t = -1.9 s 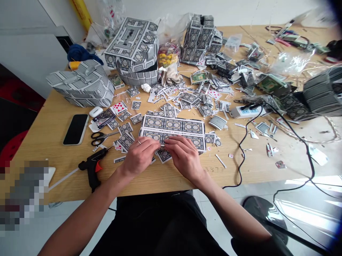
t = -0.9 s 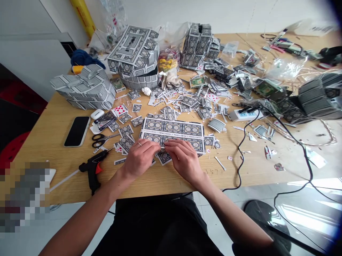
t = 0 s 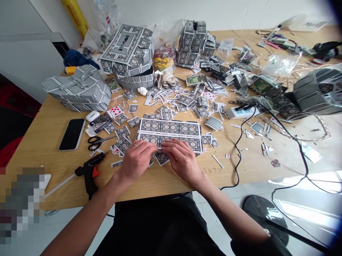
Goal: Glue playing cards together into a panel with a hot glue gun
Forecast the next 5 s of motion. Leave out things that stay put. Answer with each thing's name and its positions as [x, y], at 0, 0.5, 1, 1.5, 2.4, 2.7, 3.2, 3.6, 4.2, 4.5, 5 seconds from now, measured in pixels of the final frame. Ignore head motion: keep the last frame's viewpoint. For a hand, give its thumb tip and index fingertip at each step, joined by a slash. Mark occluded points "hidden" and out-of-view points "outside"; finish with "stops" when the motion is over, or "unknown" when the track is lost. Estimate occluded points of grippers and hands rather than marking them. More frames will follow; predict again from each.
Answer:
black hot glue gun with red trigger: [89, 170] [89, 170] [89, 170] [89, 170] [89, 170] [89, 170] [89, 170] [89, 169] [75, 167] [80, 172] [92, 170]
left hand: [154, 148]/[159, 150] [154, 148]/[159, 150] [157, 150]/[162, 147] [156, 149]/[161, 149] [157, 148]/[160, 149] [156, 151]/[159, 152] [85, 175]/[87, 178] [90, 176]/[78, 189] [81, 175]/[80, 178] [89, 180]/[93, 170] [95, 180]/[102, 177]
right hand: [165, 150]/[160, 151] [166, 150]/[160, 151] [166, 151]/[160, 151] [166, 150]/[160, 151] [166, 150]/[160, 151] [167, 151]/[161, 152] [186, 144]/[181, 145] [175, 144]/[172, 138] [206, 129]/[202, 131] [175, 144]/[174, 138] [158, 154]/[150, 155]

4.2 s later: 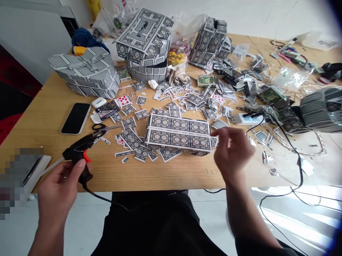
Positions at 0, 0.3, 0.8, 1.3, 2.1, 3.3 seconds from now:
black hot glue gun with red trigger: [79, 151] [86, 157] [99, 156] [100, 156] [99, 158] [101, 155]
left hand: [85, 160]/[83, 163] [95, 166]/[98, 157] [101, 167]/[107, 165] [105, 165]/[110, 164] [106, 167]/[111, 165] [110, 163]/[116, 160]
right hand: [220, 130]/[215, 131] [186, 141]/[186, 135] [166, 149]/[158, 149] unknown

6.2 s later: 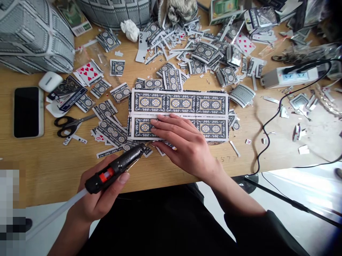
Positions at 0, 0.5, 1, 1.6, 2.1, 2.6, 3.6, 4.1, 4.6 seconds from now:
black hot glue gun with red trigger: hidden hidden hidden [115, 175] [113, 176] [111, 177] [107, 179] [103, 180] [98, 180]

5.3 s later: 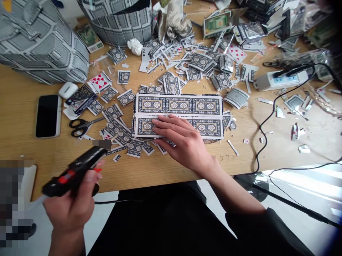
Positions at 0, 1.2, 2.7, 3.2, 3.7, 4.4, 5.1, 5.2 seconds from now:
black hot glue gun with red trigger: [76, 173] [83, 154] stops
left hand: [92, 168]/[97, 168] [89, 157]/[85, 163] [140, 141]/[146, 138] [141, 143]/[149, 137] [142, 144]/[147, 136] [141, 141]/[146, 137] stops
right hand: [156, 139]/[149, 133] [152, 143]/[148, 136] [153, 141]/[147, 139] [153, 141]/[145, 140] [153, 141]/[146, 139] [153, 140]/[146, 139] [153, 141]/[148, 141] [153, 141]/[149, 142]

